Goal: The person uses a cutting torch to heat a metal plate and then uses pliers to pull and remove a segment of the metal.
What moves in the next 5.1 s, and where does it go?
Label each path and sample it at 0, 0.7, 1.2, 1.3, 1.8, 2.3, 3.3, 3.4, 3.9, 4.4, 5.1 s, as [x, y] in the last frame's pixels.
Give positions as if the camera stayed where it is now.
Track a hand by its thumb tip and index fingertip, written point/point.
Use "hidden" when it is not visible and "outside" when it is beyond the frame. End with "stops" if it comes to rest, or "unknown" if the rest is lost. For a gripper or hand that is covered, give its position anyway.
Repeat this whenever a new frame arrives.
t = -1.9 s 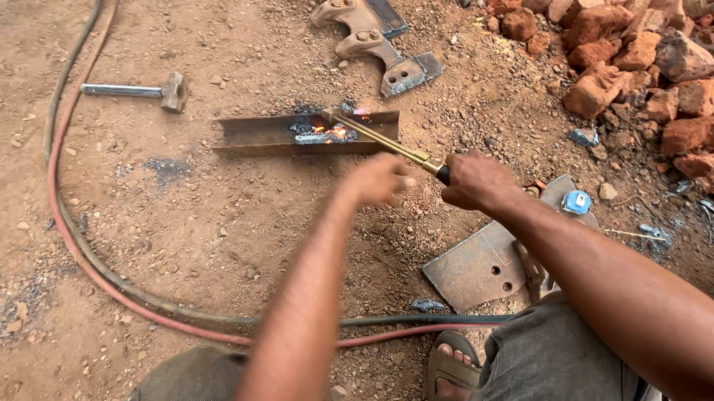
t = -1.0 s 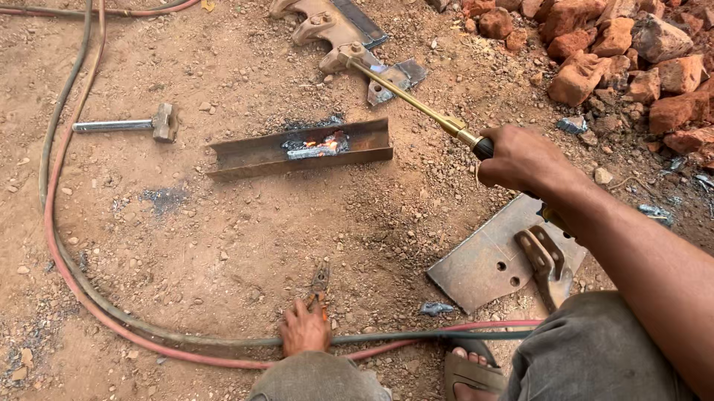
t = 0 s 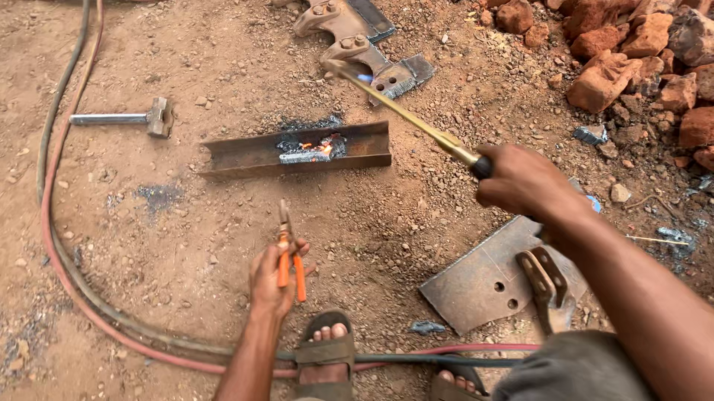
brass cutting torch: [460, 153] [483, 145] [480, 147] [480, 147] [482, 148] [485, 148] [498, 158] [497, 160] [496, 161] [494, 164] [487, 161]
orange-handled pliers: [288, 247] [295, 189] [282, 176] [277, 170] [260, 141] [290, 146] [300, 194] [301, 191] [309, 181] [312, 189] [313, 192]
small cut metal strip: [305, 157] [305, 157] [298, 157] [295, 151] [301, 134] [310, 144] [301, 152] [301, 152] [301, 151] [299, 151] [294, 146]
left hand: [283, 247]/[291, 242] [293, 183]/[298, 184] [283, 176]/[286, 185] [276, 173]/[276, 183] [248, 153]/[247, 148] [268, 147]/[276, 129] [297, 208]/[302, 200] [299, 198]/[304, 196] [307, 176]/[313, 181] [309, 165]/[314, 167] [309, 156]/[317, 163]
right hand: [487, 195]/[482, 185] [501, 194]/[504, 174] [505, 194]/[502, 159] [506, 193]/[503, 154] [508, 191]/[507, 155] [503, 190]/[512, 154] [518, 206]/[517, 175] [518, 207]/[521, 167] [517, 208]/[515, 181] [517, 210]/[514, 173] [507, 202]/[508, 169]

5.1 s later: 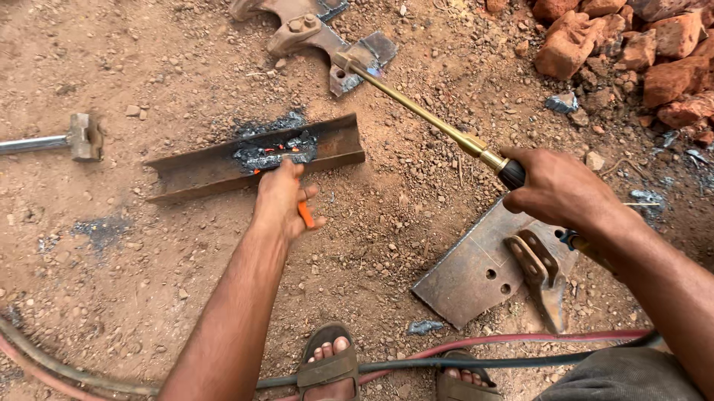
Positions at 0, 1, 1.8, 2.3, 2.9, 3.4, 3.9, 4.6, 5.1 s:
brass cutting torch: [485, 156] [490, 155] [500, 155] [499, 158] [501, 158] [501, 158] [495, 154] [485, 161] [472, 169]
orange-handled pliers: [300, 204] [238, 158] [249, 143] [261, 166] [255, 174] [240, 153] [266, 172] [246, 167] [268, 175]
left hand: [291, 165]/[299, 170] [235, 159]/[221, 175] [237, 150]/[234, 160] [267, 166]/[251, 179] [252, 175]/[246, 189] [239, 153]/[232, 161] [269, 174]/[254, 180] [243, 162]/[234, 185] [271, 176]/[264, 184]
right hand: [511, 199]/[506, 162] [517, 201]/[511, 171] [525, 203]/[518, 168] [524, 203]/[519, 165] [525, 204]/[519, 172] [525, 204]/[520, 168] [520, 201]/[514, 164] [512, 207]/[508, 169] [507, 206]/[489, 172]

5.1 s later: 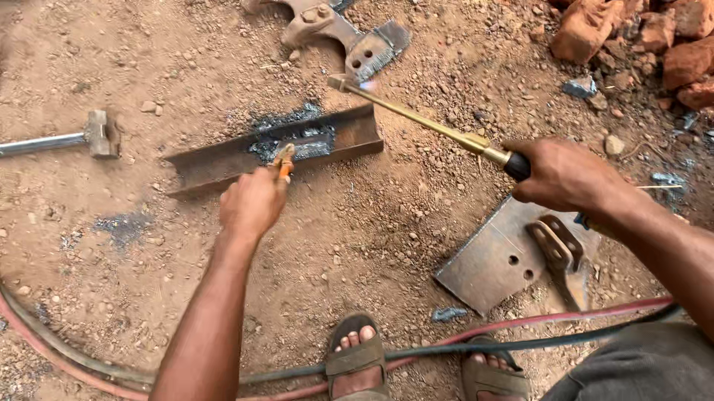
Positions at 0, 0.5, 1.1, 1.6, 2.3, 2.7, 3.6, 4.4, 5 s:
brass cutting torch: [490, 153] [475, 157] [470, 171] [429, 170] [413, 201] [406, 194] [398, 196] [395, 204] [393, 203]
orange-handled pliers: [283, 167] [248, 155] [248, 180] [249, 289] [246, 295] stops
left hand: [287, 167]/[280, 176] [244, 161]/[248, 171] [256, 182]/[252, 194] [294, 315]/[272, 297] [330, 298]/[326, 302] [373, 203]/[370, 196] [372, 192]/[368, 188] [372, 197]/[368, 194] [373, 199]/[365, 190]
right hand: [526, 188]/[506, 155] [514, 189]/[494, 153] [510, 203]/[485, 167] [461, 197]/[455, 177] [459, 209]/[447, 197] [440, 200]/[434, 185] [435, 205]/[416, 165] [432, 228]/[426, 182] [430, 224]/[428, 184]

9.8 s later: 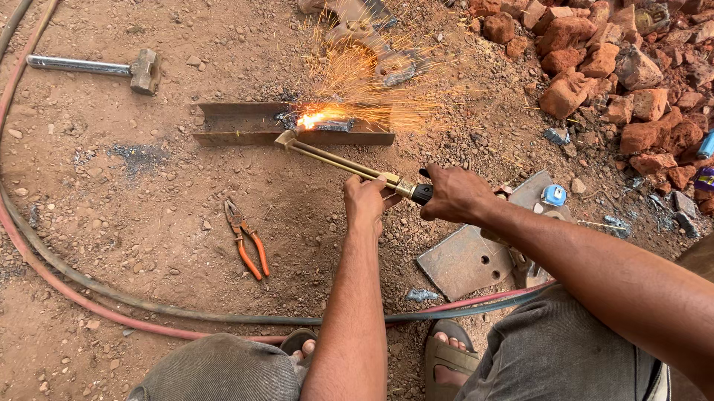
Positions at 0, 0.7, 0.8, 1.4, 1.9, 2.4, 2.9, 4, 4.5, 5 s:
right hand: [432, 210]/[431, 175] [435, 209]/[437, 182] [435, 210]/[438, 187] stops

